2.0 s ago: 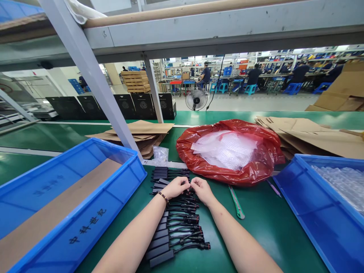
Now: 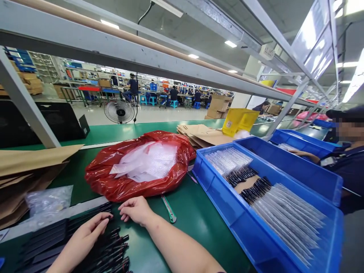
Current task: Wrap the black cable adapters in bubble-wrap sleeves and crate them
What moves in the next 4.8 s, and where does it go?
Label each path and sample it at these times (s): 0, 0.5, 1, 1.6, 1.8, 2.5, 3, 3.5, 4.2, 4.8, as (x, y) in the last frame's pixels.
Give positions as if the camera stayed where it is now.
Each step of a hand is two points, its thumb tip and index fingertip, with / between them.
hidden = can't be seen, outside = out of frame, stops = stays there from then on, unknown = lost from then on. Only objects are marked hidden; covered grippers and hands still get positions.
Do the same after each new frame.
bunch of black cable adapters: (60, 230) (60, 230) (60, 230) (60, 230) (60, 230) (60, 230) (60, 230) (60, 230) (72, 229) (74, 229)
left hand: (110, 218)/(112, 216) (113, 221)/(112, 219) (114, 221)/(110, 229) (109, 219)/(106, 227) (110, 218)/(108, 225) (107, 226)/(106, 228) (110, 224)/(103, 232) (106, 222)/(111, 227) (92, 229)/(103, 210) (91, 228)/(102, 215)
right hand: (118, 210)/(119, 210) (113, 216)/(115, 215) (103, 221)/(108, 223) (109, 225)/(107, 222) (109, 219)/(108, 220) (110, 219)/(112, 223) (110, 222)/(112, 226) (121, 209)/(121, 208) (127, 204)/(125, 205) (128, 204)/(125, 205)

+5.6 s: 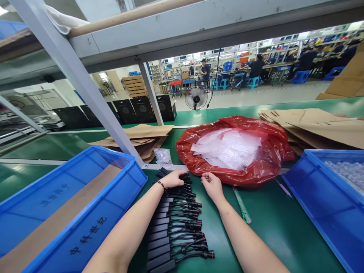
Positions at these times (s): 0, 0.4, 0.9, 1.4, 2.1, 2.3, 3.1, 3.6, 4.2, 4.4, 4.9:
left hand: (185, 183)/(188, 180) (191, 179)/(192, 177) (190, 173)/(190, 176) (190, 175)/(190, 177) (188, 176)/(188, 177) (188, 176)/(188, 176) (189, 178)/(187, 178) (189, 176)/(189, 176) (190, 174)/(188, 176) (190, 176)/(187, 178) (190, 178)/(186, 181)
right hand: (201, 176)/(201, 176) (197, 173)/(197, 175) (191, 174)/(192, 177) (190, 174)/(191, 177) (190, 174)/(191, 177) (189, 174)/(190, 177) (189, 177)/(190, 181) (192, 172)/(193, 172) (189, 173)/(190, 175) (189, 174)/(190, 177) (188, 177)/(190, 180)

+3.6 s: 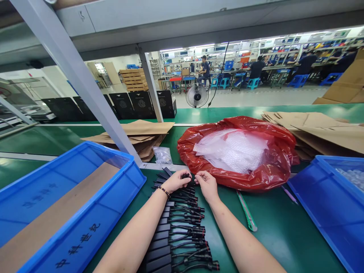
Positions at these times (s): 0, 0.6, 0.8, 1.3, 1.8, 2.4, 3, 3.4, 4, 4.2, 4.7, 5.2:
right hand: (195, 175)/(196, 175) (193, 176)/(193, 178) (192, 177)/(192, 180) (191, 179)/(192, 183) (213, 185)/(210, 188) (214, 191)/(212, 193) (195, 177)/(193, 179) (193, 178)/(192, 181) (197, 173)/(198, 173) (198, 172)/(198, 173) (192, 177)/(192, 179) (192, 178)/(192, 181)

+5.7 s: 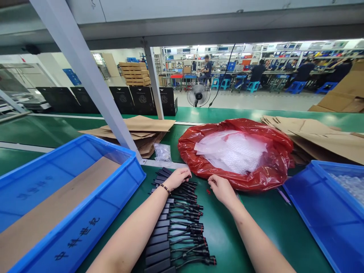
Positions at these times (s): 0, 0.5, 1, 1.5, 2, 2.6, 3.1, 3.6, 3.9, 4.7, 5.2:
black cable adapter: hidden (165, 272) (165, 272) (165, 272) outside outside (237, 266) (221, 233) (217, 237) (220, 227) (221, 233)
green utility knife: (243, 209) (243, 209) (243, 209) (243, 209) (243, 209) (243, 209) (243, 209) (243, 209) (238, 199) (231, 196) (238, 204)
left hand: (190, 172)/(190, 178) (168, 181)/(171, 180) (122, 259)/(124, 240) (119, 263)/(124, 245) (117, 267)/(123, 249) outside outside (219, 218)/(228, 215) (214, 216)/(226, 223) (241, 240)/(223, 213) (221, 222)/(227, 219)
right hand: (209, 182)/(206, 184) (214, 192)/(210, 191) (231, 234)/(228, 230) outside outside outside outside (231, 263)/outside (236, 199)/(238, 198) (236, 205)/(234, 198) (245, 212)/(235, 204)

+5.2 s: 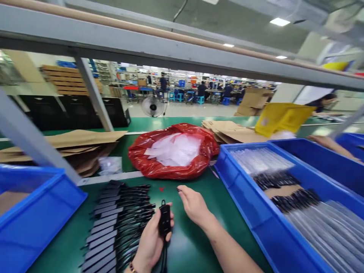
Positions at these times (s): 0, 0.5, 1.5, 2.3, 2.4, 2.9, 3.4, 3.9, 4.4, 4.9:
black cable adapter: (165, 219) (161, 220) (160, 220) (160, 205) (160, 205) (175, 216) (176, 220) (181, 213) (176, 225) (178, 226)
bubble-wrap sleeve: hidden hidden hidden (184, 151) (184, 152) (188, 175) (180, 192) (185, 197) (177, 218) (180, 227)
green utility knife: (179, 190) (169, 205) hidden hidden hidden (198, 201) (195, 204) (200, 202) (191, 215) hidden
clear plastic film strip: hidden hidden (166, 224) (173, 203) stops
left hand: (161, 207)/(170, 205) (157, 207)/(167, 206) (156, 207)/(167, 205) (168, 216)/(167, 210) (168, 215)/(167, 212) (179, 230)/(179, 222) (179, 226)/(170, 202) (181, 228)/(182, 217) (177, 229)/(183, 215) (185, 232)/(185, 227)
right hand: (181, 192)/(175, 190) (170, 206)/(171, 215) (169, 208)/(174, 222) (182, 158)/(183, 154) (181, 160)/(182, 155) (189, 173)/(194, 180) (181, 206)/(186, 212) (186, 200)/(192, 209) (179, 221)/(186, 228) (178, 208)/(185, 215)

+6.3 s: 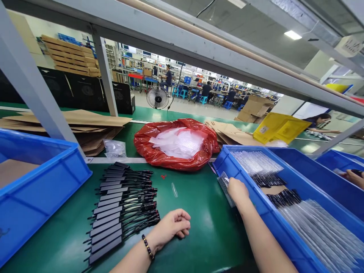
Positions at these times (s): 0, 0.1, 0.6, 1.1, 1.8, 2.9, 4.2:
black cable adapter: (105, 238) (105, 238) (105, 238) (127, 219) (168, 196) (174, 203) (173, 202)
green utility knife: hidden hidden (173, 209) (161, 205) (186, 209) hidden hidden
right hand: (234, 185)/(230, 185) (234, 183)/(232, 183) (146, 226)/(144, 231) (153, 213)/(155, 217) (175, 213)/(181, 217) (182, 193)/(183, 202) (179, 193)/(184, 204)

